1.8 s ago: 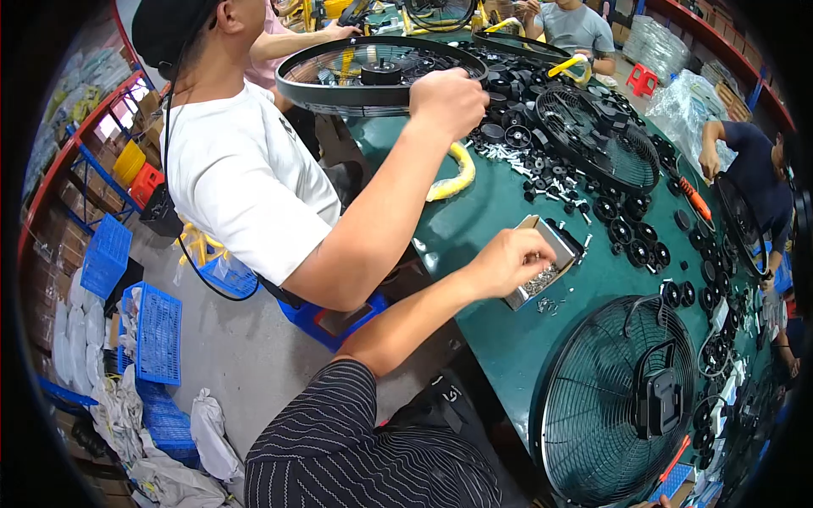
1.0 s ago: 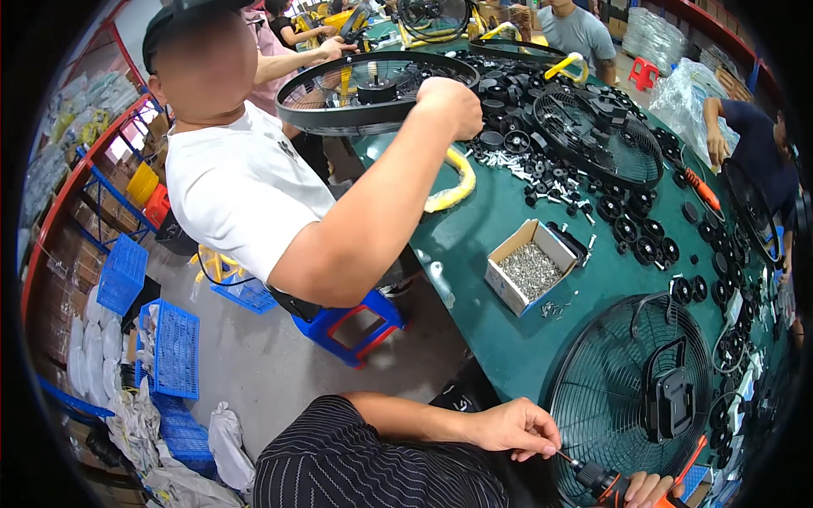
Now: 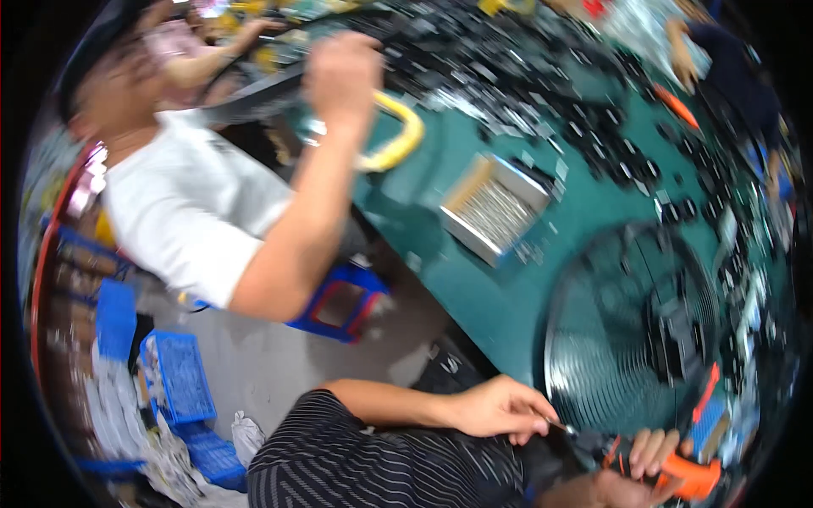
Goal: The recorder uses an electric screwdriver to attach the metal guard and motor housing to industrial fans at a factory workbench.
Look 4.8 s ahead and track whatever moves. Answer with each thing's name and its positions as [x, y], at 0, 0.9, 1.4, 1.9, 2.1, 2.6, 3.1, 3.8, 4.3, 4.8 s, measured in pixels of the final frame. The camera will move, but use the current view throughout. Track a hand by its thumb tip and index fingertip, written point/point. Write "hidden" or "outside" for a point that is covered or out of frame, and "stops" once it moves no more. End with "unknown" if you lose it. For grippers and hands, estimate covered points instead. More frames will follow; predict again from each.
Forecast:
black wire fan guard with motor housing: [629, 337] [629, 337] [629, 337] [629, 337] [629, 337] [619, 337] [629, 335] [611, 339] stops
orange and black electric screwdriver: [648, 464] [606, 460] [609, 434] [594, 435] [594, 438] [677, 468] [675, 476] [672, 484] [667, 487] [664, 496]
small silver screw: [553, 422] [554, 389] [554, 379] hidden hidden hidden hidden hidden hidden hidden
left hand: [542, 424]/[552, 424] [524, 412]/[507, 392] [526, 409]/[507, 384] [526, 406]/[508, 381] [525, 404]/[512, 376] [598, 305]/[592, 248] [600, 280]/[590, 231] [489, 168]/[491, 164] [472, 202]/[472, 199] [467, 175]/[465, 172]
right hand: [675, 479]/[689, 444] outside/[629, 474] [593, 483]/[629, 439] [562, 481]/[591, 447] [566, 480]/[583, 455] [692, 496]/[697, 464] [637, 469]/[624, 471] [686, 469]/[692, 468] [672, 468]/[688, 467] [666, 474]/[678, 476]

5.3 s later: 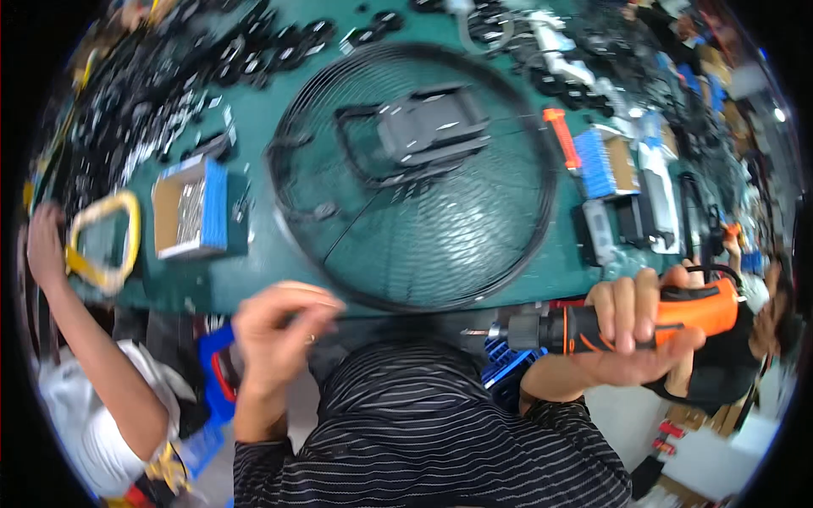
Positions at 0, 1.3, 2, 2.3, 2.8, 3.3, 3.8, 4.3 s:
orange and black electric screwdriver: [616, 324] [512, 341] [472, 324] [400, 303] [346, 282] [320, 274] [333, 301] [397, 317]
small silver screw: hidden [398, 367] [377, 341] [321, 289] hidden hidden hidden hidden
left hand: [324, 310]/[324, 301] [392, 375]/[390, 361] [380, 352]/[361, 331] [353, 318]/[313, 315] [361, 322]/[320, 311] [356, 317]/[320, 309] [358, 321]/[323, 311] [338, 307]/[308, 282]
right hand: [700, 336]/[686, 265] [620, 346]/[581, 271] [558, 355]/[530, 269] [410, 392]/[399, 285] [307, 357]/[263, 230] [286, 342]/[272, 253] [295, 312]/[322, 332] [424, 396]/[394, 362]

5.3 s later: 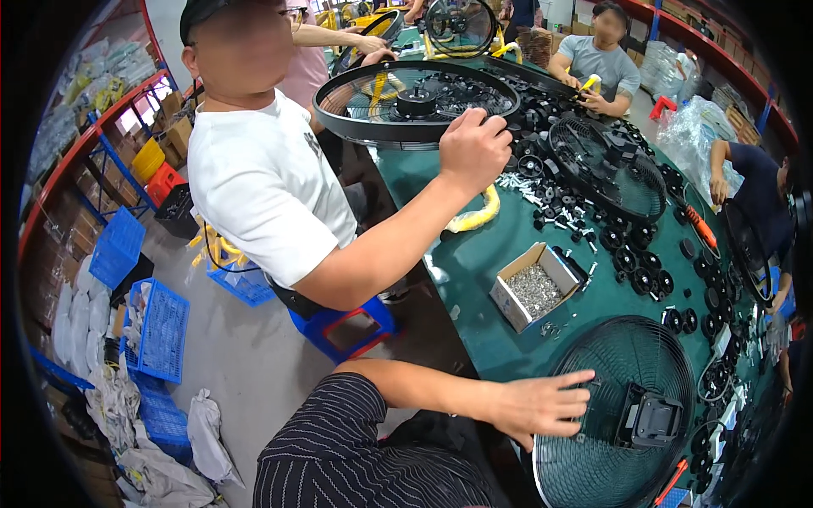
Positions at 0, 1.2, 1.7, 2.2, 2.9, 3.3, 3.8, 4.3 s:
orange and black electric screwdriver: hidden hidden hidden hidden outside [603, 500] outside [590, 507]
small silver screw: hidden hidden hidden hidden [552, 481] [551, 473] [536, 486] [510, 466]
left hand: [522, 449]/[569, 427] [523, 288]/[524, 288] [538, 286]/[537, 282] [555, 475]/[556, 471] [542, 482]/[545, 479] [541, 474]/[547, 470] [521, 486]/[536, 479] [503, 470]/[506, 457]

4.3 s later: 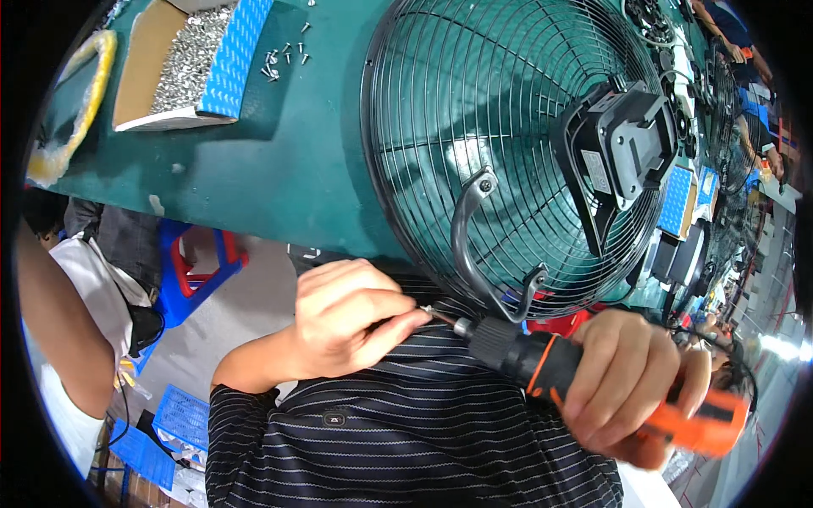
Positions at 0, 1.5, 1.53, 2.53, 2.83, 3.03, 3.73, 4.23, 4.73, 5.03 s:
black wire fan guard with motor housing: [521, 152] [521, 152] [521, 152] [518, 103] [532, 120] stops
orange and black electric screwdriver: [603, 385] [569, 424] [587, 434] [661, 279] [660, 329] [660, 316] [674, 341] [637, 403] [622, 400] [618, 398]
left hand: [422, 317]/[407, 308] [397, 282]/[391, 247] [389, 281]/[390, 237] [549, 284]/[575, 264] [201, 6]/outside [172, 100]/[166, 81] [203, 34]/[210, 24] [447, 314]/[439, 315] [453, 294]/[439, 313] [452, 285]/[435, 305]
right hand: [657, 449]/[689, 400] outside outside [674, 263]/[675, 243] [670, 316]/[685, 305] [665, 298]/[681, 290] [691, 327]/[702, 318] [680, 455]/[717, 408] [665, 455]/[705, 404] [658, 457]/[704, 408]

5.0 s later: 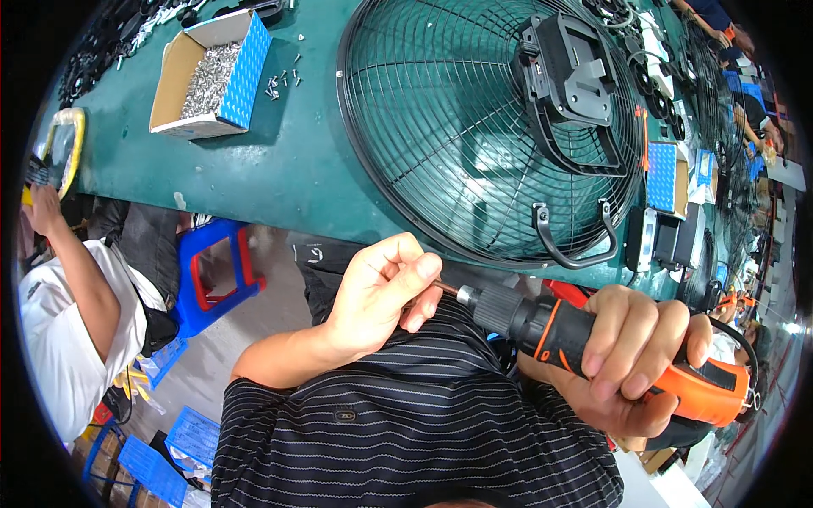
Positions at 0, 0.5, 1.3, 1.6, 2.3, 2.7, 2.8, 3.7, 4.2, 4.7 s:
black wire fan guard with motor housing: [492, 121] [492, 121] [492, 121] [492, 121] [492, 121] [492, 121] [492, 121] [601, 24] outside hidden
orange and black electric screwdriver: [603, 349] [603, 328] [530, 275] [530, 274] [523, 306] [686, 351] [687, 357] [625, 315] [630, 283] [634, 269]
small silver screw: [436, 282] [418, 261] [398, 205] [400, 207] [391, 207] hidden hidden hidden hidden hidden
left hand: [426, 257]/[417, 282] [423, 285]/[407, 258] [417, 252]/[373, 228] [417, 253]/[375, 228] [417, 246]/[370, 220] [473, 277]/[466, 230] [511, 289]/[531, 240] unknown
right hand: [667, 415]/[711, 346] [673, 379]/[704, 300] [497, 397]/[578, 260] [504, 380]/[567, 266] [460, 393]/[454, 373] [715, 405]/[751, 351] [713, 399]/[746, 346] [642, 309]/[645, 292] [645, 277]/[644, 260] [654, 261]/[652, 246]

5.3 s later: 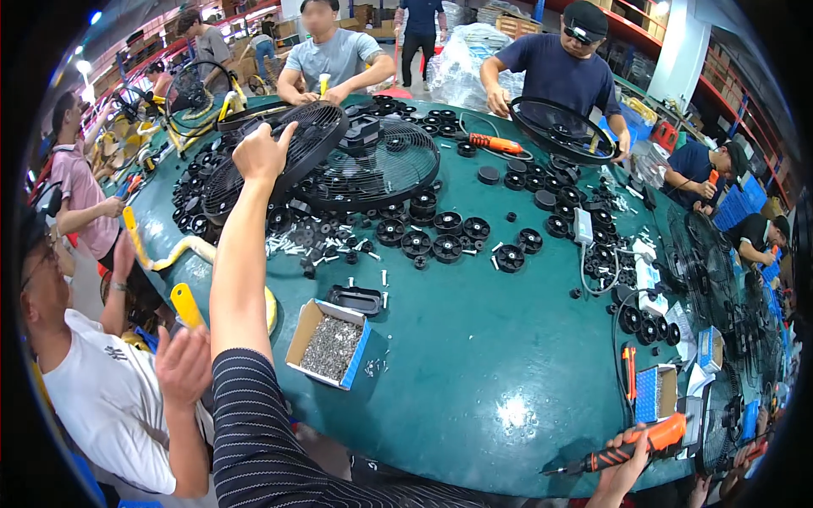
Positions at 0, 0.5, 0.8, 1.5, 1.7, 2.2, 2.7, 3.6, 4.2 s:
black wire fan guard with motor housing: [280, 159] [284, 165] [369, 166] hidden hidden hidden hidden hidden hidden
orange and black electric screwdriver: [629, 448] [615, 424] [602, 442] [609, 448] stops
black fan rim ring: hidden hidden hidden hidden hidden outside outside [492, 401] [512, 407]
left hand: [295, 125]/[268, 140] [280, 145]/[266, 125] [421, 225]/[433, 199] [504, 435]/[511, 430] [489, 450]/[504, 444] [489, 469]/[506, 460] [477, 469]/[488, 455] [375, 412]/[376, 389] [376, 397]/[372, 376]
right hand: [645, 432]/[641, 424] [595, 427]/[613, 426] [582, 440]/[605, 435] outside outside outside unknown

